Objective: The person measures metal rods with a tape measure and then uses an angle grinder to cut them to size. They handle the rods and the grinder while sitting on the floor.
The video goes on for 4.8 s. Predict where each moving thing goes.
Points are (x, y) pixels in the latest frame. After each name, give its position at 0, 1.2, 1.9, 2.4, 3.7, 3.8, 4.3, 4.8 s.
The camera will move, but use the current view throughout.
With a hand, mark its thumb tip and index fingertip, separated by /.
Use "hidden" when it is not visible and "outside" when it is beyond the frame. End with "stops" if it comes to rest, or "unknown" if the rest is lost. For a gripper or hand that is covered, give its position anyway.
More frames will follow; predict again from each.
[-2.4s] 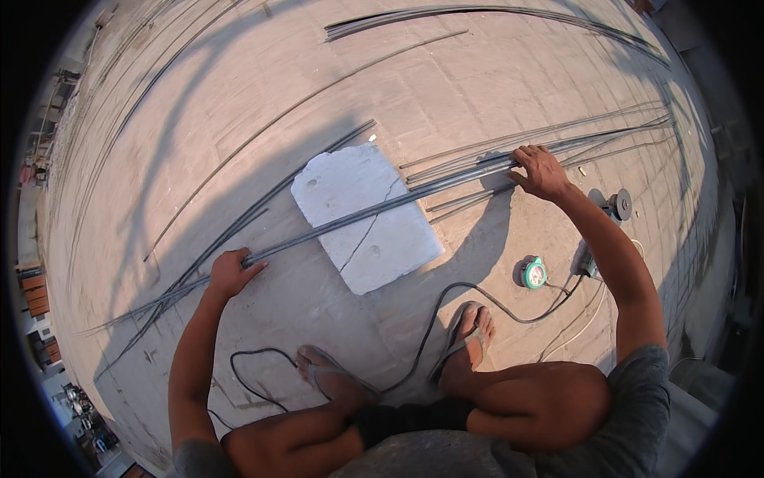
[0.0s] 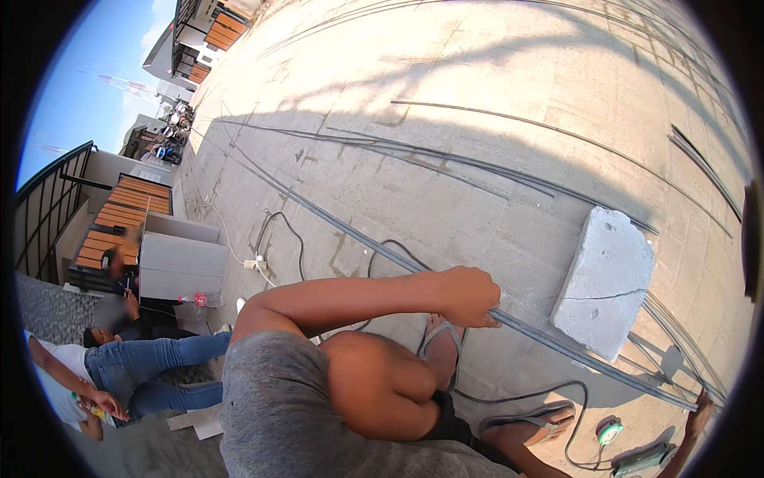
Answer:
bundle of long metal rods: (561, 348) (586, 311) (583, 312) (566, 304) (596, 284) stops
teal corded angle grinder: (642, 460) (642, 460) (642, 460) (642, 460) (678, 432) (692, 401) (707, 333) (702, 364)
left hand: (493, 327)/(468, 314) (485, 253)/(472, 246) (467, 244)/(458, 238) (479, 251)/(465, 236) (595, 313)/(605, 302) (617, 372)/(627, 352) (643, 394)/(647, 349) (631, 387)/(644, 368)
right hand: (703, 395)/(701, 401) (668, 364)/(670, 368) (655, 365)/(658, 361) (664, 386)/(685, 374) (684, 430)/(677, 418) (691, 399)/(689, 380) (674, 340)/(688, 330) (687, 367)/(695, 344)

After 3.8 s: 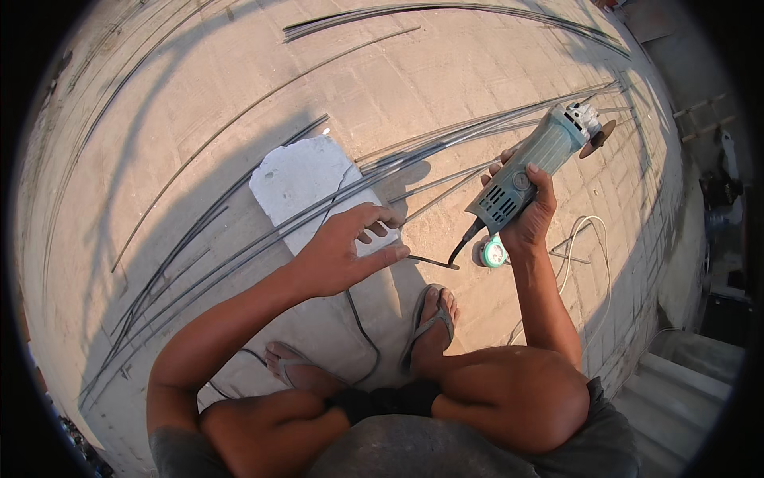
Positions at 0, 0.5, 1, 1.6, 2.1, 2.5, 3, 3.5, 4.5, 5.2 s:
bundle of long metal rods: (349, 191) (349, 191) (349, 191) (349, 191) (349, 191) (349, 191) (343, 193) (322, 199) (331, 199) (331, 196)
teal corded angle grinder: (537, 161) (459, 112) (490, 137) (474, 145) (487, 158) (496, 175) (424, 208) (369, 214) (382, 215) (382, 216)
left hand: (401, 254)/(396, 225) (455, 234)/(416, 196) (436, 242)/(434, 211) (428, 240)/(433, 227) (444, 232)/(439, 257) (419, 254)/(410, 263) (287, 235)/(273, 228) stops
right hand: (531, 165)/(509, 153) (410, 171)/(430, 138) (460, 167)/(453, 136) (450, 166)/(450, 138) (464, 174)/(464, 139) (461, 205)/(467, 189) (410, 246)/(434, 219) (365, 256)/(389, 229) (375, 257)/(403, 225) (382, 258)/(404, 226)

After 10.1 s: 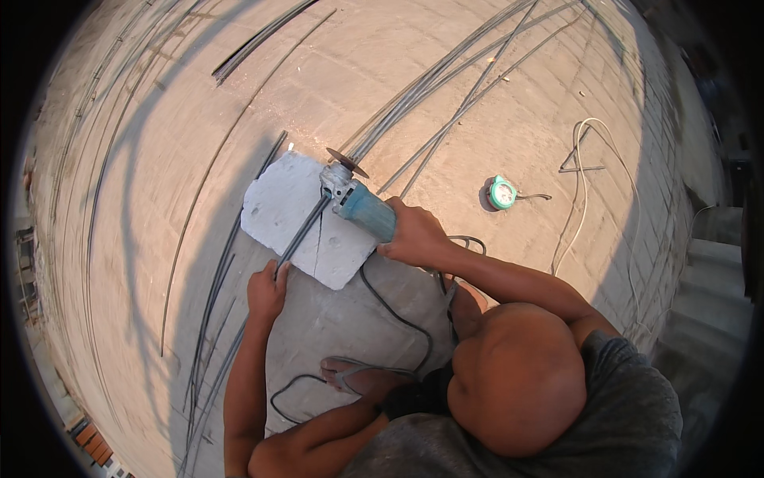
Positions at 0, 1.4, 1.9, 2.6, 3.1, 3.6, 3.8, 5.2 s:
bundle of long metal rods: (315, 214) (317, 211) (317, 213) (316, 214) (321, 212) (336, 208) (333, 204) (318, 212)
teal corded angle grinder: (364, 208) (364, 207) (360, 202) (358, 202) (362, 199) (404, 139) (408, 119) (438, 112)
left hand: (288, 264)/(278, 273) (289, 264)/(278, 275) (290, 265)/(279, 275) (288, 265)/(278, 274) (292, 263)/(280, 272) (295, 264)/(285, 270) (289, 263)/(273, 260) (478, 221)/(480, 204)
right hand: (385, 248)/(391, 208) (383, 247)/(391, 205) (380, 242)/(388, 203) (378, 242)/(386, 204) (378, 241)/(389, 201) (394, 186)/(407, 154) (391, 159)/(406, 137) (462, 127)/(386, 105)

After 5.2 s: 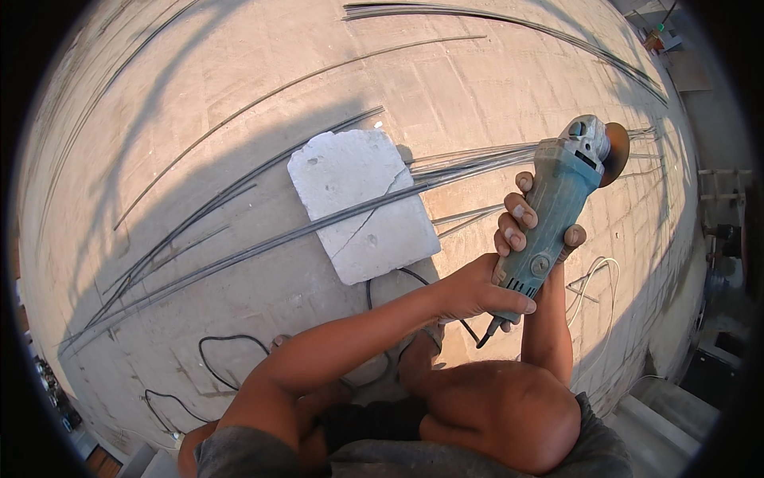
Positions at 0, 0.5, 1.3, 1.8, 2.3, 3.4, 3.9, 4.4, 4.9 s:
teal corded angle grinder: (555, 209) (526, 163) (566, 223) (431, 232) (404, 222) (407, 220) stops
left hand: (530, 306)/(528, 290) (500, 248)/(482, 213) (352, 366)/(342, 348) (283, 253)/(272, 234) (286, 236)/(265, 242) stops
right hand: (570, 236)/(525, 175) (496, 183)/(496, 153) (532, 239)/(538, 219) (414, 268)/(440, 246) (393, 262)/(420, 241) (398, 260)/(421, 243) stops

